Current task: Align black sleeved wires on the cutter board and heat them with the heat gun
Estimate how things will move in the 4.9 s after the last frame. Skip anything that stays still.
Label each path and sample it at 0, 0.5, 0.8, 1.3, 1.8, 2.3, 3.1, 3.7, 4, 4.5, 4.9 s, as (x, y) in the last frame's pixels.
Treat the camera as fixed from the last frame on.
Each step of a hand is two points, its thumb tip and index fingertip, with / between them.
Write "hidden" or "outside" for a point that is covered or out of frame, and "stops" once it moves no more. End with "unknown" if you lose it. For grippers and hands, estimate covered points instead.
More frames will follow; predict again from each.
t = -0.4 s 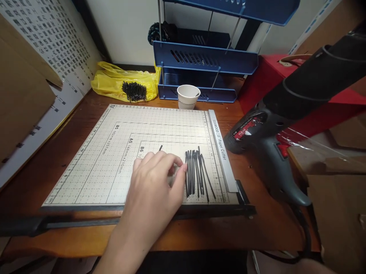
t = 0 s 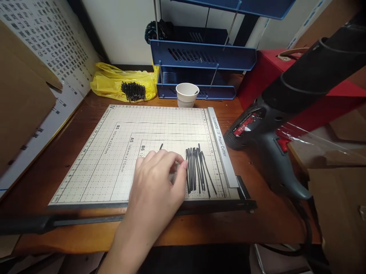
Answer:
left hand: (183, 163)/(183, 171) (189, 168)/(184, 168) (190, 166)/(186, 174) (193, 168)/(185, 174) (195, 168)/(186, 172) (201, 170)/(186, 174) (205, 168)/(186, 174) (201, 168)/(187, 175) (200, 167)/(187, 174) (200, 167)/(187, 173) (196, 164)/(187, 174)

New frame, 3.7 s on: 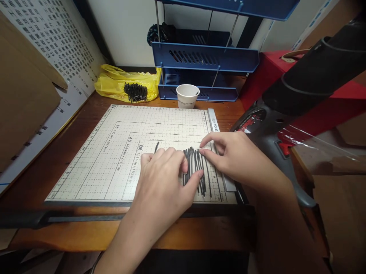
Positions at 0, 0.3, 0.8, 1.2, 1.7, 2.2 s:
left hand: (198, 169)/(183, 176) (197, 169)/(183, 175) (197, 168)/(183, 175) (193, 166)/(183, 175) stops
right hand: (205, 149)/(203, 150) (202, 150)/(199, 152) (202, 151)/(200, 154) (201, 151)/(196, 151) (200, 152)/(194, 154) (203, 148)/(199, 151)

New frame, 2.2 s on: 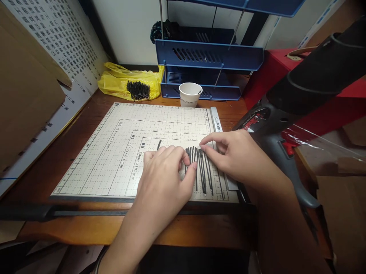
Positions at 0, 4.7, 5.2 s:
right hand: (205, 147)/(201, 150) (202, 148)/(194, 148) (201, 149)/(193, 152)

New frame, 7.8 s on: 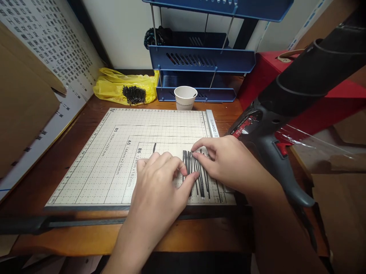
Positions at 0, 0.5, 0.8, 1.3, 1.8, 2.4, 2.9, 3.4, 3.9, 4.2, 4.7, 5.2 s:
bunch of black sleeved wires: (196, 174) (195, 172) (196, 173) (196, 173) (197, 173) (196, 174) (195, 173) (191, 161) (190, 129) (195, 91) (190, 91) hidden
left hand: (194, 172)/(182, 179) (193, 172)/(184, 175) (191, 172)/(183, 175) (195, 172)/(182, 178) (194, 169)/(194, 167) (191, 167)/(195, 172) (176, 174)/(180, 175) (178, 181)/(184, 185) (156, 185)/(164, 181) (150, 184)/(158, 179) (150, 183)/(154, 178) (151, 183)/(154, 177)
right hand: (197, 153)/(194, 155) (202, 152)/(196, 154) (205, 152)/(199, 152) (200, 153)/(198, 153) (195, 156)/(194, 157) (195, 154)/(194, 153) (205, 161)/(220, 176) (200, 167)/(201, 175) (198, 132)/(197, 133) (193, 90)/(197, 90) (176, 92)/(186, 85) (183, 98)/(182, 92)

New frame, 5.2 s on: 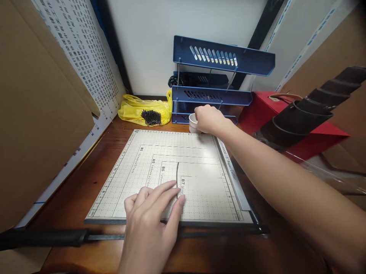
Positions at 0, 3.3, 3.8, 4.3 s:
right hand: (198, 125)/(197, 120) (187, 131)/(189, 128) unknown

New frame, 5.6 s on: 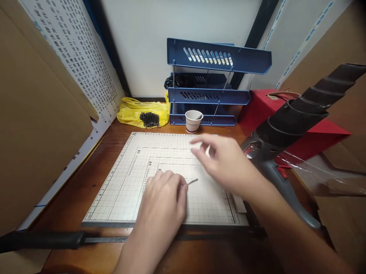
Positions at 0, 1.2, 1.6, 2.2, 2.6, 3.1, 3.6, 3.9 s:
single black sleeved wire: (189, 183) (182, 200) (182, 200) (182, 200) (182, 200) (200, 203) (208, 205) (208, 205)
bunch of black sleeved wires: hidden hidden (141, 108) (180, 137) (210, 174) (208, 177) stops
left hand: (181, 183)/(182, 190) (150, 115)/(145, 113) (149, 114)/(146, 110) (181, 139)/(174, 144) (194, 175)/(192, 179) (200, 178)/(195, 182) (206, 185)/(196, 182) (207, 183)/(198, 181)
right hand: (195, 147)/(189, 143) (217, 203)/(213, 202) unknown

